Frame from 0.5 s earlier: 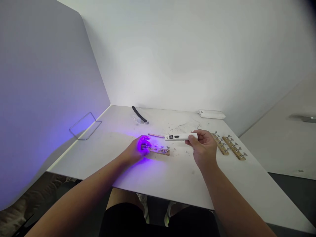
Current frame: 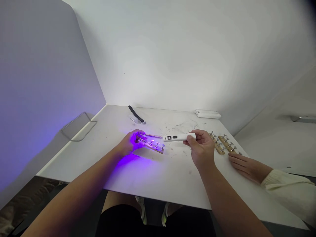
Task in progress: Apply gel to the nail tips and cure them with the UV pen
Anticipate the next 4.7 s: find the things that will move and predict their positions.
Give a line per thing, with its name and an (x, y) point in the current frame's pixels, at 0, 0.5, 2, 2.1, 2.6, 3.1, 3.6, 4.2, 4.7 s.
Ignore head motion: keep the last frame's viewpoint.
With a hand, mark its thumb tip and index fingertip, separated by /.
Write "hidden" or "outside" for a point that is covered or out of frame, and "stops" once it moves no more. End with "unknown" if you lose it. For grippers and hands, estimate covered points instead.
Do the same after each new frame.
white UV curing pen: (179, 137) (179, 140) (176, 142) (176, 142) (176, 142) (177, 142) (178, 143) (181, 140) (179, 142)
wooden strip with metal nail tip stands: (151, 145) (153, 149) (160, 164) (160, 165) (162, 169) (156, 160) (150, 153) (152, 154) (152, 155)
left hand: (145, 144)/(145, 135) (147, 148)/(147, 138) (153, 158)/(156, 146) (153, 160)/(157, 147) (154, 163)/(159, 151) (149, 154)/(153, 145) (144, 149)/(148, 139) (144, 150)/(148, 141) (145, 150)/(149, 141)
right hand: (188, 136)/(192, 132) (187, 137)/(189, 132) (182, 137)/(184, 130) (182, 137)/(183, 129) (182, 136)/(184, 130) (184, 137)/(185, 130) (185, 137)/(185, 130) (190, 133)/(188, 127) (181, 138)/(184, 128)

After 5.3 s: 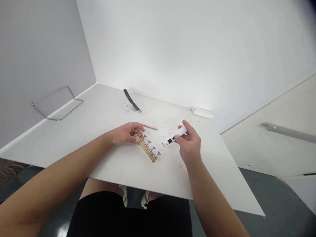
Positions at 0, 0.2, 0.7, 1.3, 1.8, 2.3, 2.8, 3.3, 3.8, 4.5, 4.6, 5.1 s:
white UV curing pen: (175, 137) (174, 137) (174, 137) (173, 137) (173, 138) (172, 137) (171, 137) (171, 137) (171, 136) (183, 133) stops
wooden strip with metal nail tip stands: (147, 147) (148, 148) (147, 150) (148, 150) (149, 152) (149, 154) (152, 163) (153, 164) (154, 163) (162, 155) stops
left hand: (140, 141)/(145, 132) (140, 142)/(145, 133) (141, 144)/(145, 135) (141, 144)/(146, 135) (142, 145)/(147, 136) (143, 147)/(147, 138) (146, 155)/(152, 142) (147, 156)/(152, 143) (147, 155)/(152, 143) (156, 149)/(159, 138) stops
right hand: (177, 135)/(183, 122) (176, 136)/(183, 121) (174, 137)/(181, 121) (173, 138)/(180, 121) (172, 138)/(179, 122) (178, 135)/(179, 122) (177, 133)/(178, 122) (177, 133)/(177, 122) (176, 132)/(177, 122) (190, 130)/(191, 120) (190, 130)/(192, 120) (187, 131)/(188, 121)

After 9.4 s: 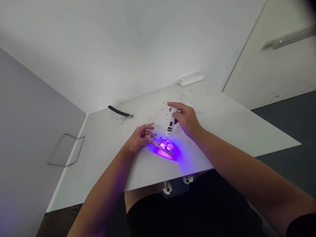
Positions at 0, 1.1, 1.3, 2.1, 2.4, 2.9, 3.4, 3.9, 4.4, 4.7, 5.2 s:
wooden strip with metal nail tip stands: (161, 145) (161, 144) (161, 144) (160, 144) (158, 142) (155, 139) (156, 139) (157, 140) (158, 141) (161, 145) (166, 151)
left hand: (153, 142)/(153, 129) (152, 141)/(152, 129) (152, 141)/(152, 129) (151, 141)/(152, 129) (150, 139)/(150, 128) (147, 136)/(147, 126) (147, 136)/(147, 126) (148, 137)/(148, 126) (149, 138)/(149, 127) (151, 141)/(152, 128) (157, 146)/(157, 131)

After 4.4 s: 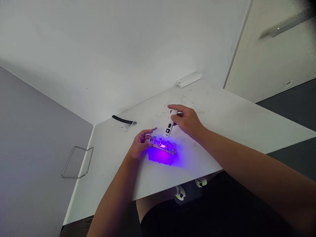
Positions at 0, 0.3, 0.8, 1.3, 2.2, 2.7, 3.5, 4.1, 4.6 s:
wooden strip with metal nail tip stands: (162, 145) (166, 149) (171, 155) (171, 155) (170, 154) (170, 154) (169, 154) stops
left hand: (153, 143)/(152, 132) (155, 147)/(155, 134) (161, 151)/(160, 136) stops

